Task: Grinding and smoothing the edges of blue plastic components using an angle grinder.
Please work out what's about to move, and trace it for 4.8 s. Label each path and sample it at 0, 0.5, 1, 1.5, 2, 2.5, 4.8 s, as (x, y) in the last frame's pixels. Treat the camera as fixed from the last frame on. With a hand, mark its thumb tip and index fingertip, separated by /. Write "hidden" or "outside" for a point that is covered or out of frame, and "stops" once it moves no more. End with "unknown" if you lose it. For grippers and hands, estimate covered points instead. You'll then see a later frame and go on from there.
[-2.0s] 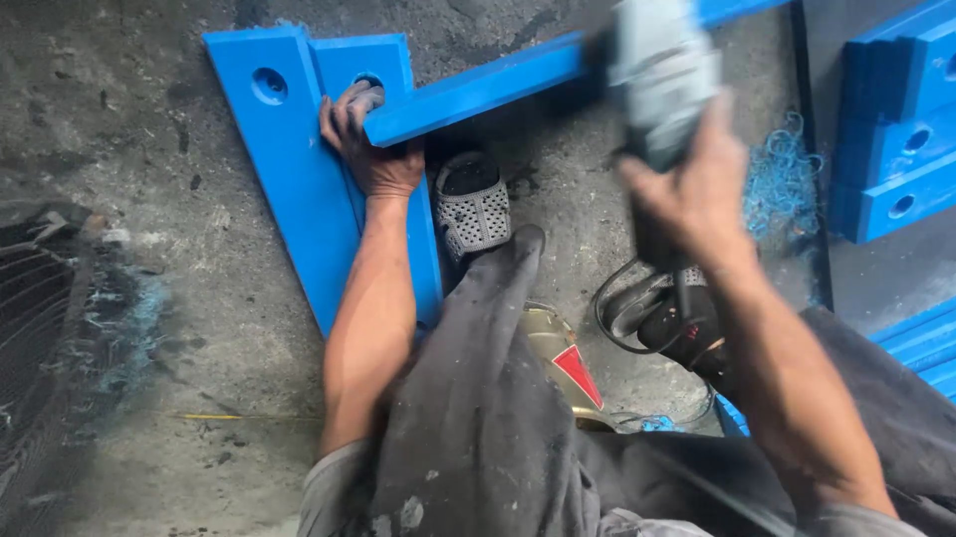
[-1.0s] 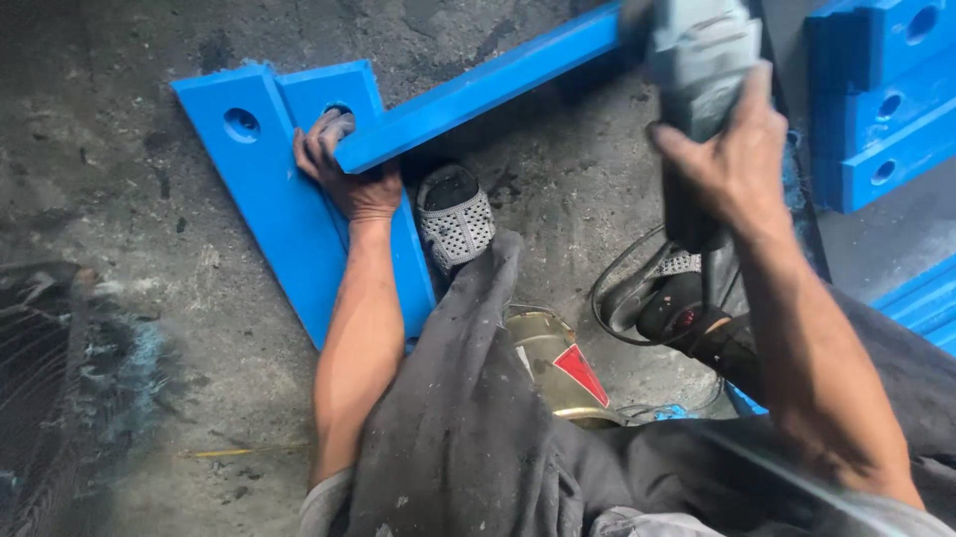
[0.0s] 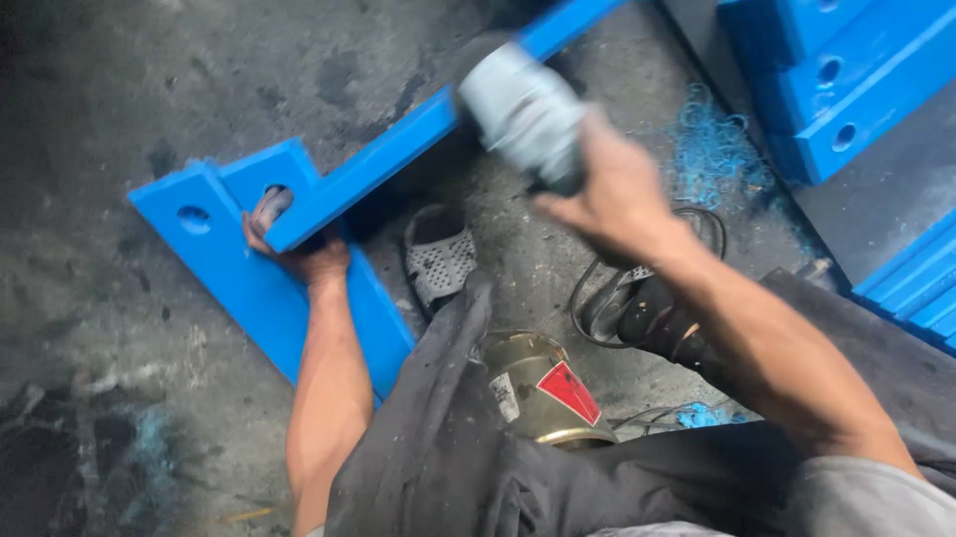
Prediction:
corded angle grinder: (550, 146) (712, 44) (705, 53) (690, 78) (727, 57) (579, 137) hidden
long blue plastic bar: (445, 113) (451, 102) (438, 105) (430, 111) (447, 105) (439, 114) (467, 121)
right hand: (545, 190)/(589, 113) (673, 74)/(742, 0) (672, 68)/outside (654, 101)/(719, 47) (691, 78)/(759, 34) (554, 188)/(598, 111) unknown

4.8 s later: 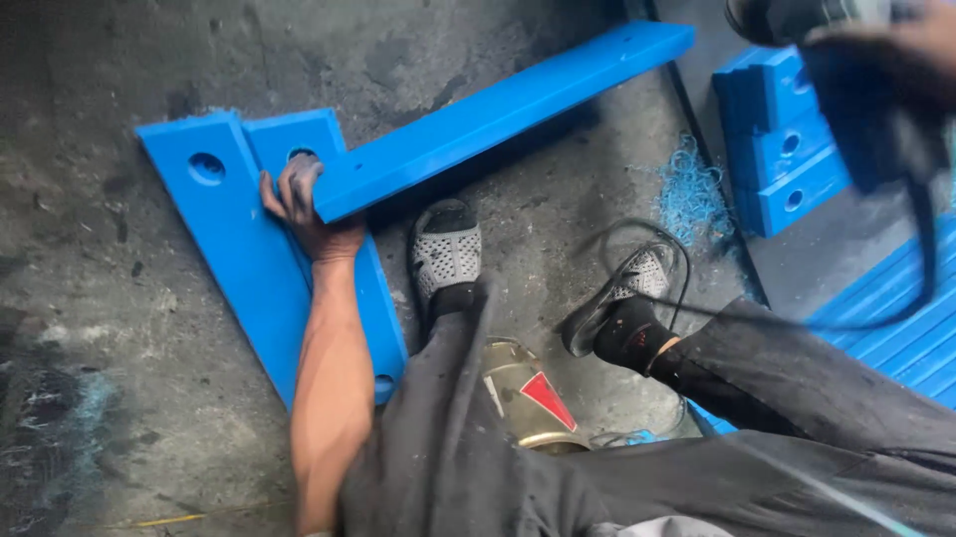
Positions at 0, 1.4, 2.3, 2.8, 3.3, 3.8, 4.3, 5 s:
corded angle grinder: hidden (717, 119) (724, 130) (822, 280) outside outside outside outside
long blue plastic bar: (505, 113) (486, 96) (479, 84) (677, 91) (866, 226) (830, 296) (724, 289) (813, 273)
left hand: (355, 171)/(326, 165) (335, 187)/(327, 157) (337, 188)/(323, 155) (579, 146)/(604, 51) (785, 242)/(852, 217) (791, 311)/(857, 279) (744, 289)/(792, 256) (745, 304)/(799, 267)

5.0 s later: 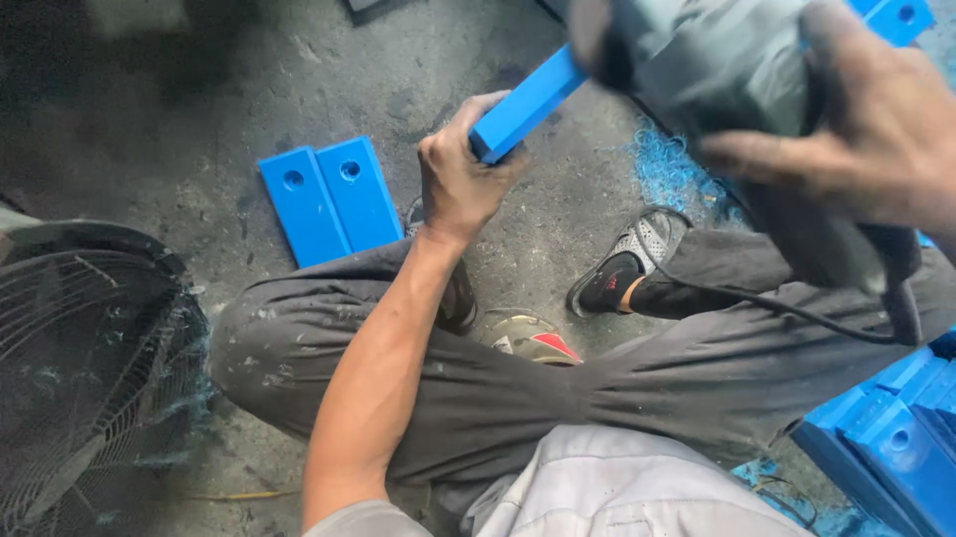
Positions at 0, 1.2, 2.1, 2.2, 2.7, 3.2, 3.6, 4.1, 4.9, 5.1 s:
corded angle grinder: (754, 112) (844, 182) (762, 166) (749, 165) (554, 192) (384, 276) (464, 217) (417, 263) (400, 266) (416, 240)
long blue plastic bar: (529, 104) (527, 94) (482, 139) (465, 153) (458, 181) (422, 198) (408, 221) (433, 188) (434, 197) (434, 199)
left hand: (518, 146)/(505, 96) (495, 153)/(487, 123) (412, 209)/(415, 176) (372, 241)/(374, 214) (386, 275)/(354, 263) (370, 278)/(345, 278) (368, 275)/(346, 277) (366, 274)/(345, 278) (363, 268)/(347, 275) (360, 266)/(347, 274)
right hand: (706, 176)/(767, 67) (833, 208)/(830, 188) (757, 180)/(766, 151) (744, 184)/(752, 149) (547, 223)/(569, 181) (392, 302)/(384, 250) (464, 253)/(474, 211) (428, 292)/(425, 241) (420, 290)/(416, 233) (430, 271)/(424, 215)

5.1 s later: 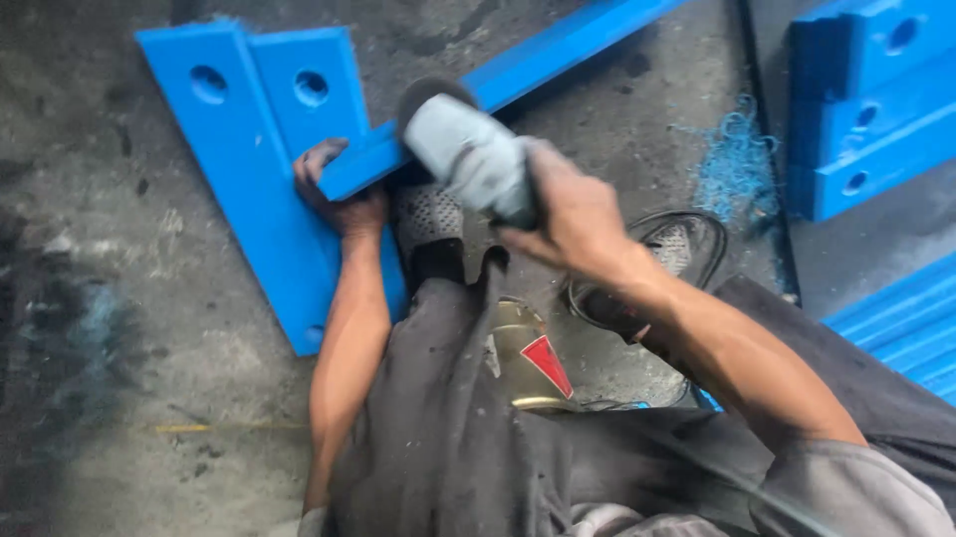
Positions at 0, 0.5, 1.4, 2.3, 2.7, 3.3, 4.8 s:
corded angle grinder: (496, 179) (789, 80) (845, 75) (579, 96) (734, 176) outside outside
long blue plastic bar: (515, 78) (520, 89) (542, 73) (416, 147) (560, 76) (790, 54) (775, 354)
left hand: (371, 152)/(347, 155) (371, 150)/(342, 156) (383, 145)/(354, 154) (416, 159)/(374, 141) (393, 141)/(365, 136) (598, 68)/outside (781, 367)/(829, 329)
right hand: (504, 235)/(523, 145) (748, 103)/(814, 61) (808, 80)/(875, 35) (486, 82)/(505, 42) unknown

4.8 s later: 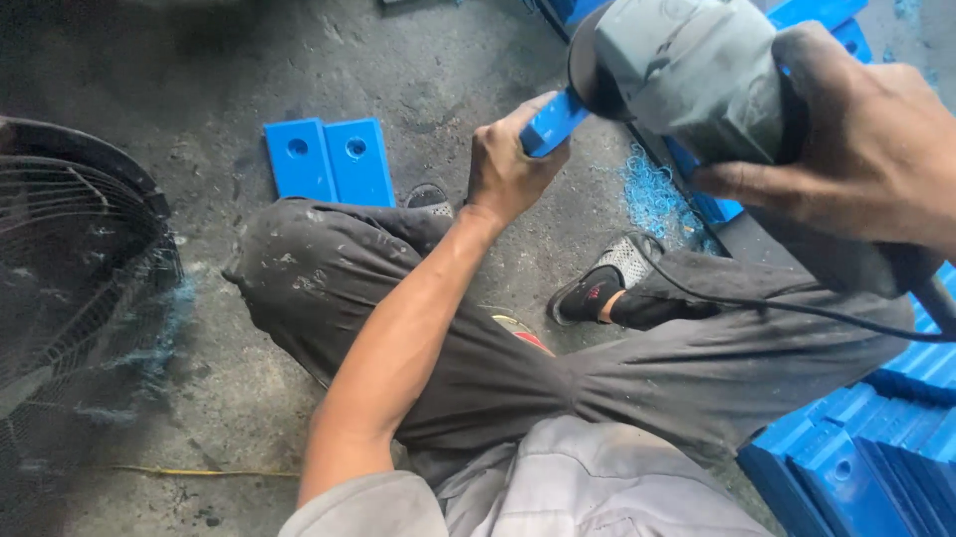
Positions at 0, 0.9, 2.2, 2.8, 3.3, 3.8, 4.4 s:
corded angle grinder: (747, 127) (715, 140) (766, 135) (739, 120) (780, 126) (815, 144) (723, 165)
long blue plastic bar: (556, 122) (557, 133) (576, 116) (565, 122) (582, 107) (593, 109) (555, 158)
left hand: (564, 130)/(554, 90) (570, 142)/(558, 112) (574, 140)/(566, 94) (572, 133)/(563, 93) (577, 146)/(569, 100) (592, 148)/(577, 111) (587, 166)/(570, 136)
right hand: (711, 190)/(779, 76) (671, 206)/(750, 106) (711, 188)/(798, 85) (691, 174)/(767, 66) (727, 163)/(788, 56) (754, 178)/(814, 74) (709, 225)/(762, 136)

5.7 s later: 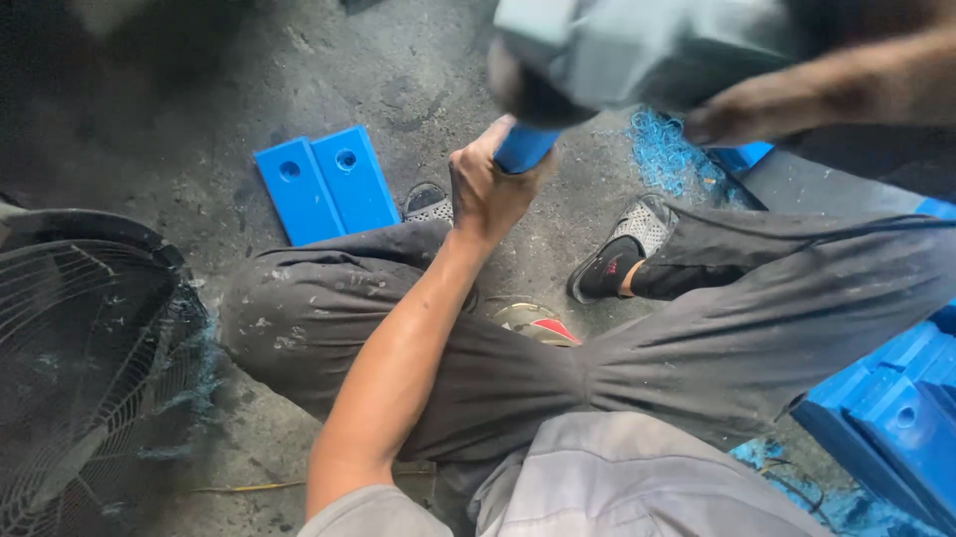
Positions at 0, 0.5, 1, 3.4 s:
corded angle grinder: hidden hidden (855, 153) (768, 200)
long blue plastic bar: (526, 145) (580, 120) (583, 107) hidden
left hand: (551, 143)/(530, 126) (570, 158)/(544, 111) (584, 140)/(559, 102) unknown

